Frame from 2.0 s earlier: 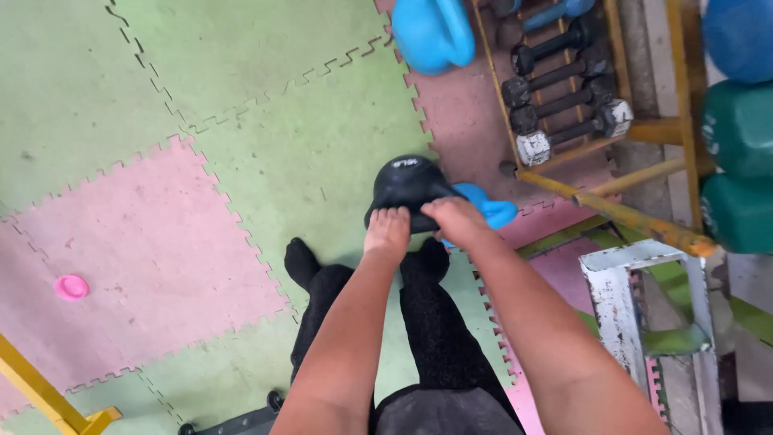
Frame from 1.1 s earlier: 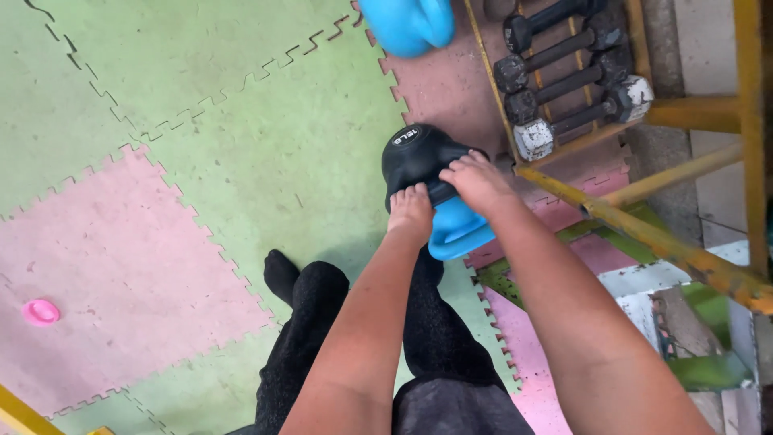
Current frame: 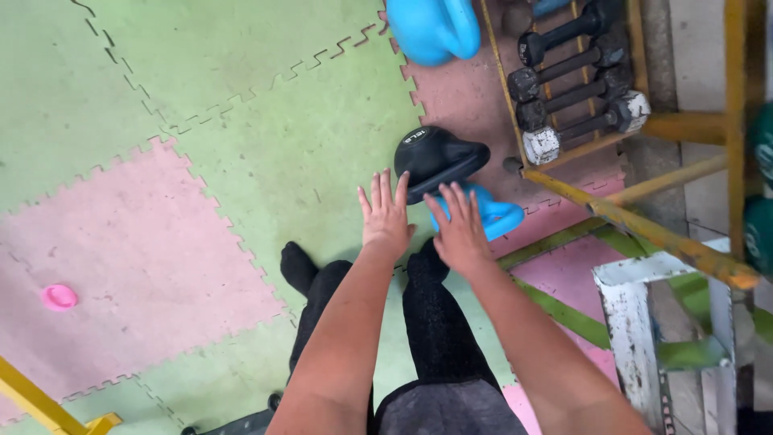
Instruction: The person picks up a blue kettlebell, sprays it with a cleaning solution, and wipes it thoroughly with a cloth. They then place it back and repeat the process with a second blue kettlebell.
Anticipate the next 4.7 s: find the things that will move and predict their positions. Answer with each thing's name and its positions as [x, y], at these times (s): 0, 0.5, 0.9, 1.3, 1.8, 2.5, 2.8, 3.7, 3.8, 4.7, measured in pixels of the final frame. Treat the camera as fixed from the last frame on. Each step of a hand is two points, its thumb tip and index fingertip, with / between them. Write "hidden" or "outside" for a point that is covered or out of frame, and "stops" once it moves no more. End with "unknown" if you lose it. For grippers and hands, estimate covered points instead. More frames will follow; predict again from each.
blue kettlebell: [431, 25] [431, 25] [431, 25] [431, 25] outside [320, 34] [275, 125] outside outside outside
left hand: [412, 229]/[401, 171] [357, 257]/[361, 200] [304, 189]/[320, 143] [331, 105]/[330, 42] [380, 4]/outside [301, 55]/[313, 64] [261, 173]/[243, 162] [72, 402]/[62, 398] [59, 425]/[50, 420] outside
right hand: [438, 237]/[426, 194] [385, 259]/[393, 214] [353, 204]/[361, 154] [372, 87]/[392, 27] [395, 28]/outside [316, 79]/[301, 53] [277, 154]/[278, 146] [58, 412]/[48, 389] [42, 433]/[33, 410] outside

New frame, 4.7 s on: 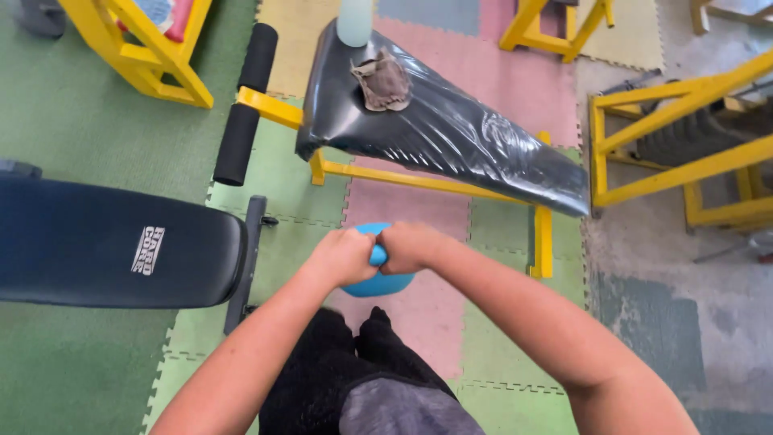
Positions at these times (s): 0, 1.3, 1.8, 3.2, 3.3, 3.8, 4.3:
blue kettlebell: [377, 263] [294, 37] [304, 37] [335, 45] [330, 44] [327, 46] [323, 40]
gray-brown cloth: [383, 81] [383, 81] [383, 81] [422, 118] [423, 117] [335, 99] [342, 95]
left hand: [373, 261]/[367, 251] [304, 40]/[299, 30] [310, 41]/[303, 25] [336, 44]/[336, 25] [341, 42]/[335, 24] [349, 31]/[343, 34] [347, 29]/[340, 29]
right hand: [386, 270]/[385, 255] [316, 49]/[323, 44] [319, 41]/[321, 33] [411, 119]/[413, 116] [411, 113]/[416, 106] [323, 93]/[325, 51] [318, 79]/[322, 48]

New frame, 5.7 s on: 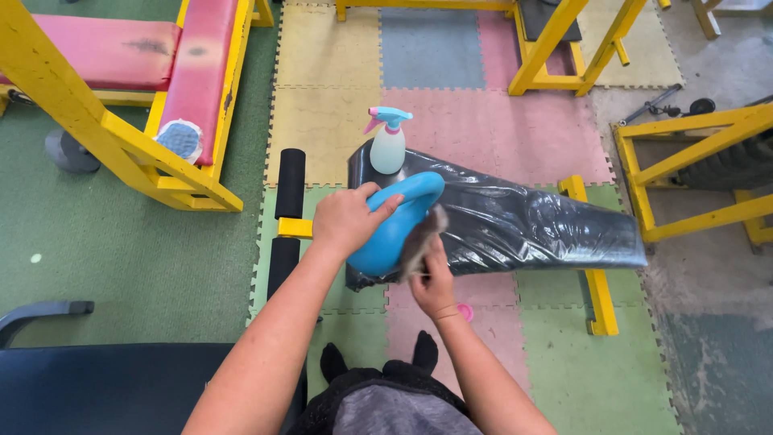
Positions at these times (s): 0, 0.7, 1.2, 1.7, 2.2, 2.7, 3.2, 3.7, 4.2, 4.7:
blue kettlebell: [389, 227] [393, 232] [384, 235] [384, 224] [379, 238] [364, 243] [363, 250] [372, 240] [373, 242] [382, 239]
gray-brown cloth: [423, 240] [440, 227] [437, 249] [409, 255] [366, 204] [384, 222] [379, 203] [394, 196] [386, 212] [427, 191]
left hand: [400, 201]/[373, 206] [397, 207]/[373, 201] [395, 208]/[367, 204] [392, 193]/[368, 201] [367, 181]/[363, 164] [365, 186]/[356, 160] [378, 193]/[361, 169] [376, 183]/[360, 169] [373, 185]/[364, 162] [366, 185]/[365, 170]
right hand: [418, 268]/[421, 244] [430, 222]/[426, 219] [433, 226]/[416, 240] [412, 249]/[403, 242] [383, 234]/[367, 195] [373, 232]/[371, 212] [371, 236]/[379, 201] [385, 253]/[385, 210] [391, 217]/[386, 194] [413, 213]/[410, 189]

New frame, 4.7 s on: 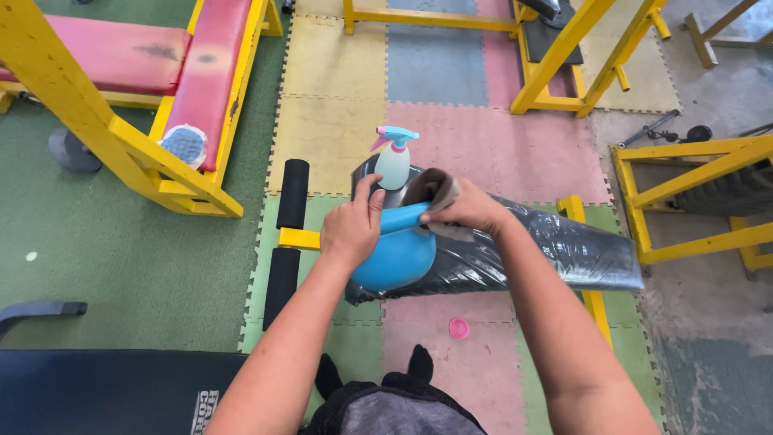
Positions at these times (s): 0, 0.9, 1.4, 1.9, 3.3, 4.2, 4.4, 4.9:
blue kettlebell: [394, 247] [402, 241] [402, 234] [402, 241] [385, 242] [390, 250] [391, 253] [385, 262]
gray-brown cloth: [437, 199] [429, 256] [385, 268] [375, 269] [409, 249] [433, 245] [399, 206] [432, 254]
left hand: [380, 194]/[377, 178] [401, 192]/[395, 203] [410, 203]/[399, 207] [418, 205]/[402, 217] [400, 209]/[380, 217] [400, 225]/[381, 222] stops
right hand: [424, 221]/[419, 196] [412, 275]/[434, 240] [383, 285]/[369, 255] [359, 296]/[347, 267] [393, 254]/[414, 231] [439, 217]/[419, 215] [405, 213]/[396, 202] [449, 220]/[429, 220]

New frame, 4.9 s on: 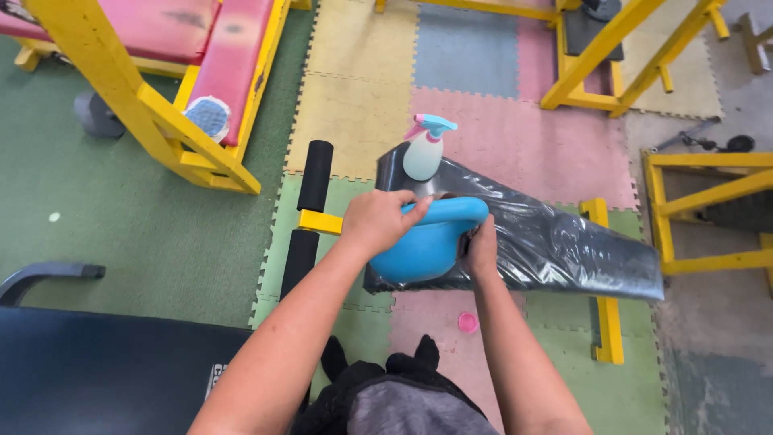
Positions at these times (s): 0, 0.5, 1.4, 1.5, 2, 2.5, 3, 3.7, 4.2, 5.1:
blue kettlebell: [420, 240] [412, 247] [405, 255] [407, 254] [400, 255] [395, 257] [409, 262] [425, 242] [437, 234] [426, 254]
gray-brown cloth: [464, 242] [506, 227] [418, 213] [423, 209] [447, 186] [393, 213] [419, 233] [415, 213] [412, 207] [436, 236]
left hand: [431, 203]/[413, 206] [410, 194]/[407, 187] [409, 191]/[406, 187] [409, 183]/[405, 195] [389, 179]/[402, 159] [376, 212]/[376, 195] [435, 247]/[417, 219] [416, 222]/[409, 202] [400, 212]/[419, 199] [438, 253]/[457, 249]
right hand: [481, 208]/[461, 208] [525, 219]/[498, 206] [415, 184]/[420, 197] [428, 188]/[428, 195] [472, 171]/[447, 169] [446, 194]/[440, 185] [452, 201]/[445, 183] [462, 190]/[458, 198] [481, 205]/[474, 196] [460, 225]/[470, 234]

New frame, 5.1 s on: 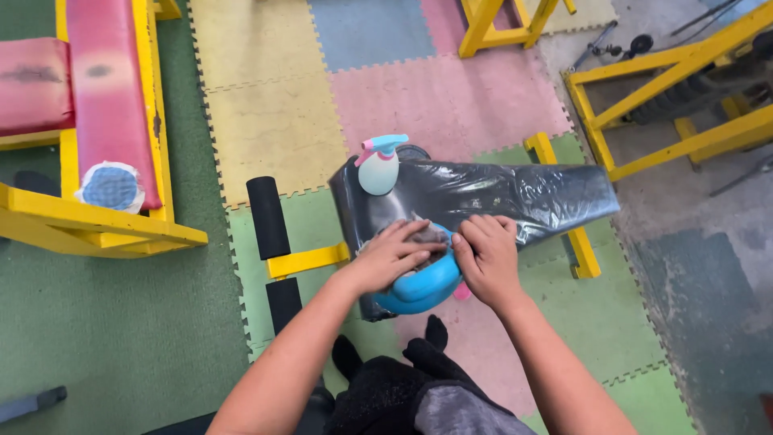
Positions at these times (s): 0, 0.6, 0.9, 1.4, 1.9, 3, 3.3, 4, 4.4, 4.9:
blue kettlebell: [418, 273] [405, 267] [406, 265] [418, 265] [429, 267] [419, 261] [420, 262] [443, 267] [420, 285] [434, 291]
gray-brown cloth: [417, 239] [405, 217] [377, 223] [355, 260] [382, 265] [346, 243] [361, 265] [405, 237] [447, 234] [462, 209]
left hand: [423, 260]/[440, 250] [409, 213]/[412, 216] [373, 214]/[381, 216] [342, 252]/[350, 246] [368, 257]/[361, 236] [330, 234]/[352, 221] [332, 254]/[357, 235] [400, 241]/[375, 221] [437, 245]/[416, 179] [449, 248]/[424, 228]
right hand: [452, 236]/[464, 244] [459, 226]/[460, 239] [464, 218]/[462, 233] [462, 209]/[459, 222] [460, 214]/[463, 222] [466, 204]/[460, 217] [460, 200]/[456, 206] [452, 193]/[441, 198] [460, 192]/[433, 194] [501, 172]/[489, 171]

